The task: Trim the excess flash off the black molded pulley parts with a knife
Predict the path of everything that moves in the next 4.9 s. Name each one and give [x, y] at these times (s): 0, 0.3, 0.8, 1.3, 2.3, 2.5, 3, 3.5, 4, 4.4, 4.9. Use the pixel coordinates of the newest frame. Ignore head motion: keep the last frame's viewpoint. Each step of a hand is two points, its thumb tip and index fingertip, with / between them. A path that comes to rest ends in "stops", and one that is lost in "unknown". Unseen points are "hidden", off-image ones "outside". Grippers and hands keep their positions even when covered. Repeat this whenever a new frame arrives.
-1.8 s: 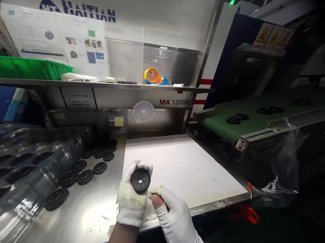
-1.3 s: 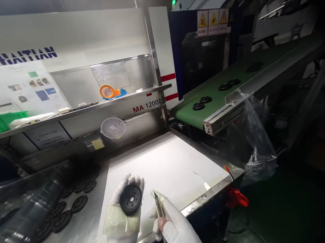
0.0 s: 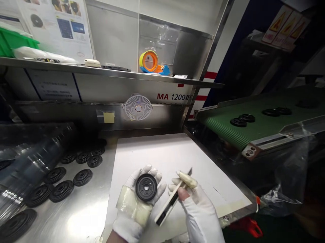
black molded pulley: [146, 187] [147, 185] [146, 189] [147, 193] [146, 195] [147, 194] [148, 194] [151, 192] [150, 198] [151, 199] [154, 205]
utility knife: [173, 198] [179, 202] [188, 204] [186, 202] [183, 200] [185, 203] [185, 203] [187, 193] [185, 199] [185, 201] [185, 192]
left hand: [143, 171]/[147, 167] [145, 169]/[147, 165] [143, 173]/[144, 166] [144, 178]/[145, 172] [144, 179]/[145, 176] [145, 178]/[147, 174] [145, 179]/[146, 175] [150, 183]/[152, 175] [156, 193]/[150, 185] [154, 192]/[148, 185] [161, 195]/[162, 193]
right hand: [179, 185]/[178, 174] [179, 191]/[179, 171] [163, 190]/[161, 188] [161, 191]/[159, 191] [160, 192]/[159, 203] [162, 192]/[160, 200] [161, 193]/[159, 198] [170, 187]/[169, 188] [171, 193]/[169, 193] [169, 195]/[169, 198] [172, 191]/[170, 192]

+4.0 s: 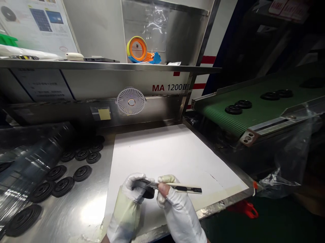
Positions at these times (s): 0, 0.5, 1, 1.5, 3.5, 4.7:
black molded pulley: [144, 189] [144, 190] [145, 195] hidden hidden [116, 180]
utility knife: [177, 188] [176, 190] [176, 181] [186, 198] hidden [125, 156]
left hand: [149, 184]/[144, 177] [147, 183]/[142, 177] [152, 186]/[154, 184] unknown
right hand: [163, 184]/[162, 183] [161, 185]/[161, 188] [162, 182]/[161, 182] [172, 206]/[173, 207] unknown

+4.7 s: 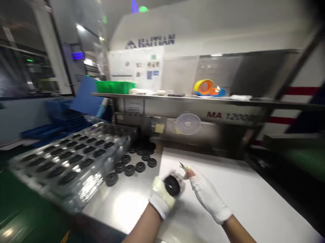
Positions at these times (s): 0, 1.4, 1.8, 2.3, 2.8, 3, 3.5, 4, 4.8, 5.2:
utility knife: [185, 169] [181, 190] [180, 192] [182, 191] [183, 192] stops
right hand: [187, 174]/[186, 180] [181, 190]/[181, 195] [180, 193]/[179, 198] [182, 192]/[182, 197] [182, 193]/[182, 198] [181, 194]/[180, 199] [182, 193]/[182, 198] [181, 193]/[181, 197] [181, 194]/[181, 199] [183, 194]/[182, 200]

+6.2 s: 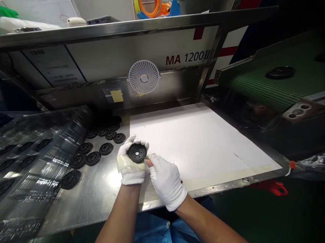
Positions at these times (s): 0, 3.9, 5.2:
black molded pulley: [106, 148] [142, 159] [139, 155]
left hand: [132, 143]/[132, 137] [142, 146]/[144, 141] [135, 145]/[137, 138]

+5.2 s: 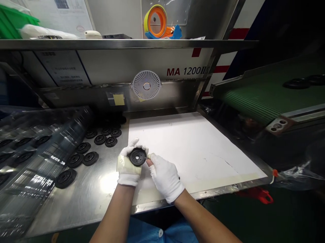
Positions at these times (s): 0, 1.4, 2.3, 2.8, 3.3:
utility knife: [149, 159] [146, 161] [144, 166] stops
right hand: [148, 161]/[150, 164] [146, 163]/[147, 166] [145, 167]/[146, 171] stops

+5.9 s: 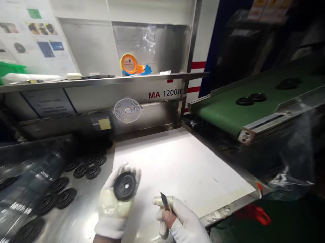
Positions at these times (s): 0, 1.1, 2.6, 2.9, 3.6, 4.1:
black molded pulley: [125, 186] [132, 199] [125, 200] [125, 199] [127, 196] [119, 206]
utility knife: hidden [141, 192] [143, 204] [148, 202] [175, 190] [175, 207]
left hand: [120, 172]/[120, 166] [130, 191]/[136, 179] [127, 195]/[125, 187] unknown

